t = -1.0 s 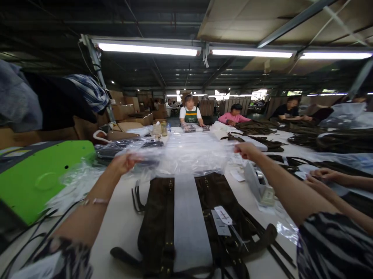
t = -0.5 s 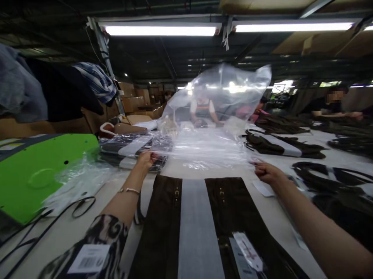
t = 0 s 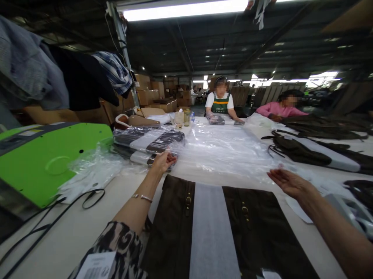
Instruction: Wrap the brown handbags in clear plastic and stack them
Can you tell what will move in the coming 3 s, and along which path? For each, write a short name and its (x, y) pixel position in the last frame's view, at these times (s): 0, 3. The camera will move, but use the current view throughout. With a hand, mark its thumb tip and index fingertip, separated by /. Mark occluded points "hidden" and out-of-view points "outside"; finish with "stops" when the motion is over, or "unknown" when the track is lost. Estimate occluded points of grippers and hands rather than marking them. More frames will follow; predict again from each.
brown handbag with white paper band: (214, 236) (205, 239)
clear plastic bag: (213, 153) (216, 218)
left hand: (173, 149)/(171, 157) outside/(314, 271)
right hand: (274, 164)/(278, 169) (315, 226)/(309, 234)

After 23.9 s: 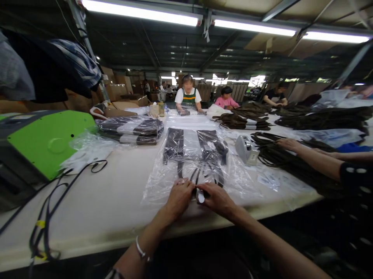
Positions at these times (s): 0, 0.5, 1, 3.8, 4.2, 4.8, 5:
left hand: (192, 192)/(197, 188) (181, 184)/(186, 186) (201, 199)/(204, 188) (219, 170)/(219, 169) (195, 173)/(195, 167) (200, 195)/(203, 190) (200, 193)/(203, 189)
right hand: (200, 200)/(196, 188) (198, 190)/(195, 188) (196, 174)/(190, 177) unknown

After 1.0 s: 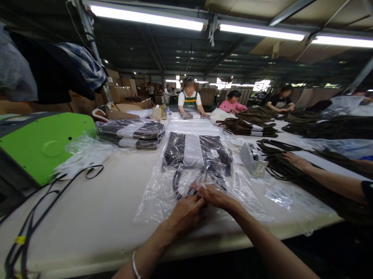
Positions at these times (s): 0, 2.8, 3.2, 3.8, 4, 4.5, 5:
clear plastic bag: (195, 177) (199, 177) (200, 180) (199, 177) (200, 177) (197, 184) (196, 184)
left hand: (202, 217)/(206, 204) (223, 183)/(223, 182) (195, 185)/(196, 177) (201, 212)/(204, 206) (201, 210)/(204, 205) (177, 203)/(176, 192) (136, 205)/(142, 197)

